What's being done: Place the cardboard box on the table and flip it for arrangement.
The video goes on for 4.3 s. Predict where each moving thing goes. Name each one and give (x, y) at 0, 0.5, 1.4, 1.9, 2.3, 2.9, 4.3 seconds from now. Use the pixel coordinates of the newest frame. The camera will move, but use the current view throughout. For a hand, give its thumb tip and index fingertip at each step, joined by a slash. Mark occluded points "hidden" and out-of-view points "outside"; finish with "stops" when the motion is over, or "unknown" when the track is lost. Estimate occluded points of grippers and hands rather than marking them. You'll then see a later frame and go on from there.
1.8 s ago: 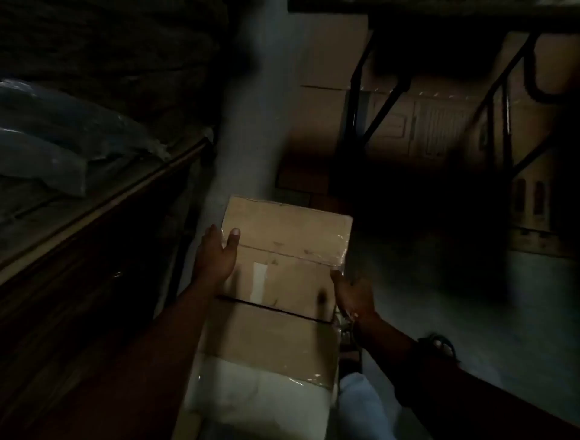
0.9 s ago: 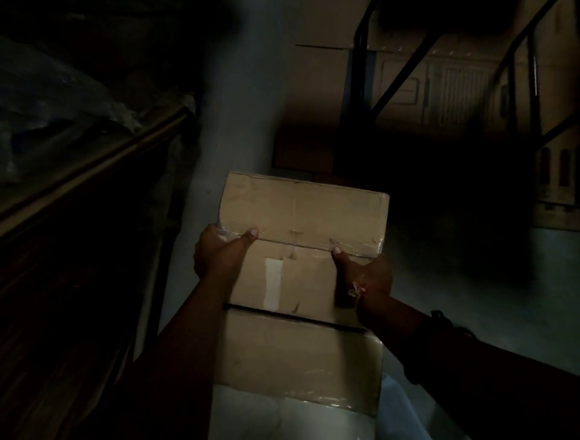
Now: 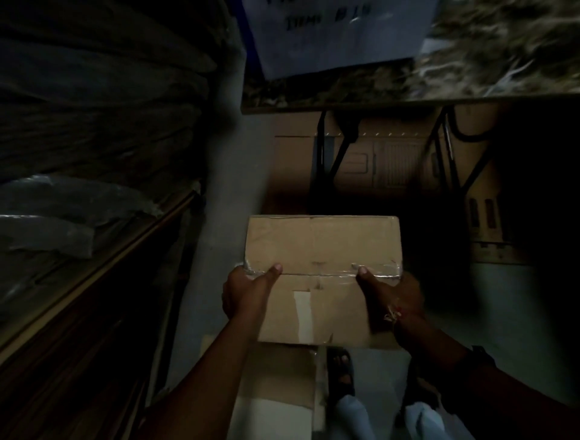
small taped cardboard box: (323, 279) (486, 254) outside outside outside outside outside
left hand: (280, 261)/(261, 272) (426, 226)/(376, 243) outside outside outside outside outside
right hand: (360, 270)/(378, 272) (579, 238)/(560, 242) outside outside outside outside outside

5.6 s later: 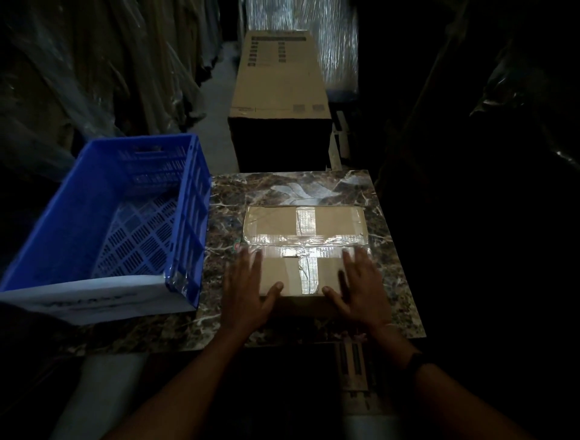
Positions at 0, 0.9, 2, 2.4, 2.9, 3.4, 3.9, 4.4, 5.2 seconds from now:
small taped cardboard box: (306, 259) (308, 260) (308, 260) (304, 262) (310, 263) (309, 264) (308, 262) (307, 281) (307, 270)
left hand: (279, 281)/(258, 249) (259, 228)/(239, 252) (295, 242)/(289, 213) (280, 251)/(265, 215) (273, 254)/(257, 220) (246, 275)/(226, 244) (245, 294)/(243, 292) (251, 267)/(242, 288) (297, 303)/(295, 238)
right hand: (326, 282)/(348, 251) (356, 230)/(369, 240) (302, 241)/(320, 214) (324, 250)/(343, 217) (345, 256)/(360, 221) (366, 277)/(389, 245) (358, 292)/(367, 282) (358, 261)/(373, 284) (310, 273)/(297, 241)

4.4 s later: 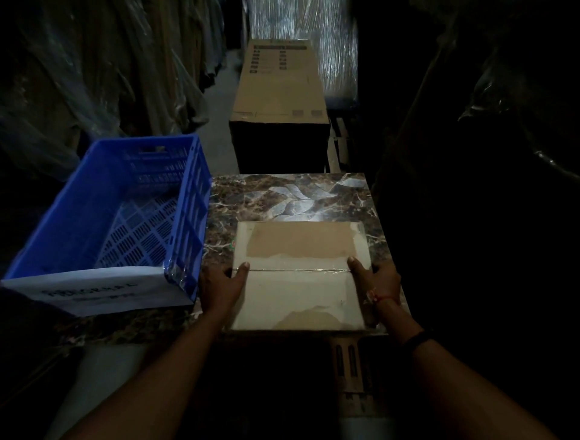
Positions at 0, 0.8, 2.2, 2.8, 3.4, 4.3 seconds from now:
small taped cardboard box: (300, 275) (300, 265) (301, 265) (300, 265) (299, 265) (298, 246)
left hand: (247, 260)/(238, 281) (291, 295)/(290, 234) (276, 303)/(274, 246) (248, 316)/(244, 276) (242, 245)/(228, 231) (253, 207)/(229, 195)
right hand: (349, 256)/(364, 279) (304, 267)/(292, 238) (320, 293)/(333, 243) (359, 318)/(360, 275) (348, 252)/(369, 226) (338, 209)/(351, 201)

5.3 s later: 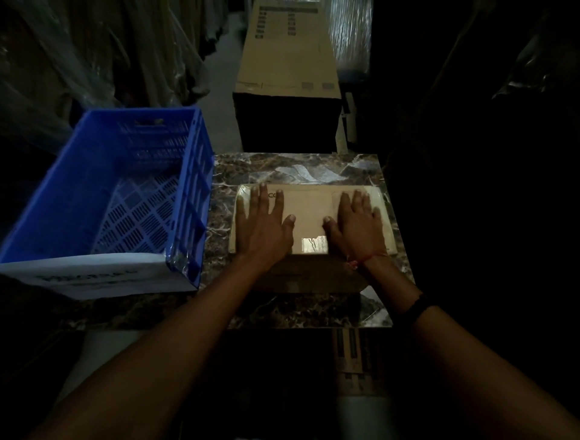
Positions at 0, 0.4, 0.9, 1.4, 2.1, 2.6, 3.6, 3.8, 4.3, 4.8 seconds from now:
small taped cardboard box: (311, 236) (313, 237) (311, 237) (325, 214) (314, 223) (312, 224) (311, 227) (311, 227) (313, 229) (316, 231)
left hand: (290, 214)/(277, 187) (288, 219)/(274, 192) (285, 217)/(259, 195) (282, 211)/(261, 203) (258, 234)/(271, 238) (249, 169)/(248, 167) (282, 190)/(277, 161) (277, 189)/(255, 162) (271, 192)/(258, 174) (267, 244)/(256, 214)
right hand: (327, 217)/(347, 192) (335, 221)/(354, 196) (377, 229)/(374, 230) (362, 192)/(372, 205) (270, 250)/(291, 223) (283, 196)/(301, 177) (334, 187)/(351, 160) (345, 183)/(377, 163) (361, 192)/(376, 178) (359, 247)/(373, 216)

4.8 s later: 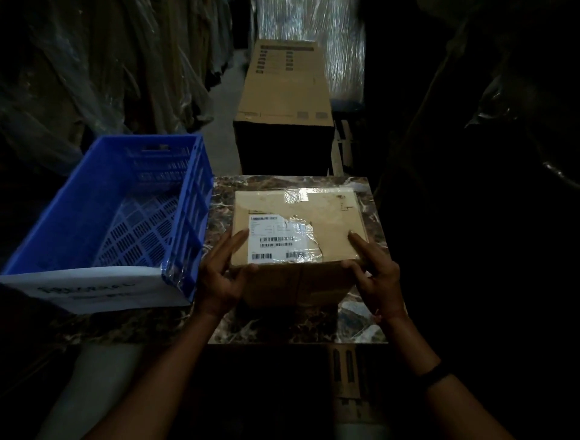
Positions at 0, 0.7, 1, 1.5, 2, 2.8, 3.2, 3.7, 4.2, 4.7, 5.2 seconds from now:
small taped cardboard box: (300, 245) (300, 241) (297, 224) (294, 223) (295, 224) (292, 225) (292, 230) (298, 241) (305, 214) (304, 191) (303, 188)
left hand: (254, 256)/(246, 229) (257, 172)/(259, 177) (263, 154)/(262, 166) (266, 161)/(263, 168) (261, 166)/(253, 170) (257, 241)/(252, 246) (255, 261)/(249, 255) (255, 219)/(248, 235) (259, 170)/(249, 196) (267, 136)/(256, 157) (266, 138)/(257, 157)
right hand: (340, 260)/(352, 231) (331, 174)/(337, 175) (322, 152)/(326, 164) (312, 161)/(317, 175) (320, 174)/(325, 175) (331, 243)/(330, 251) (330, 262)/(332, 250) (345, 220)/(348, 221) (351, 172)/(354, 183) (336, 144)/(346, 156) (337, 143)/(344, 156)

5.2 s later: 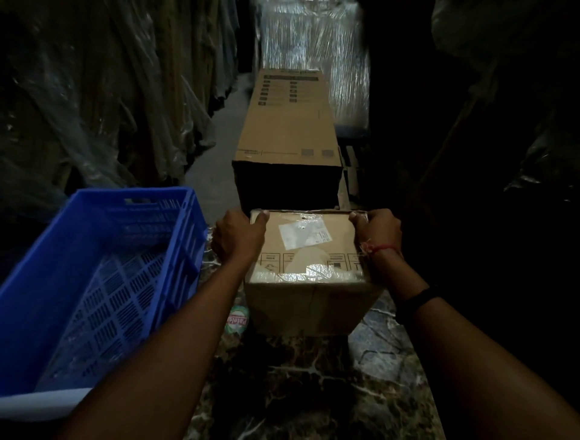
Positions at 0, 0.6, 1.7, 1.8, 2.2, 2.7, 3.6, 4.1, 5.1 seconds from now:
small taped cardboard box: (310, 269) (310, 272) (308, 276) (308, 275) (312, 281) (308, 277) (304, 304) (301, 301) (243, 241)
left hand: (265, 209)/(253, 232) (302, 241)/(307, 215) (275, 235)/(266, 210) (277, 234)/(265, 206) (286, 256)/(269, 212) (283, 282)/(259, 229) (257, 371)/(254, 335) (260, 337)/(255, 339) (204, 272)/(203, 276)
right hand: (350, 212)/(359, 227) (312, 245)/(315, 217) (337, 244)/(351, 218) (339, 239)/(359, 215) (349, 256)/(361, 222) (352, 267)/(367, 235) (356, 366)/(365, 339) (343, 336)/(344, 330) (277, 267)/(279, 262)

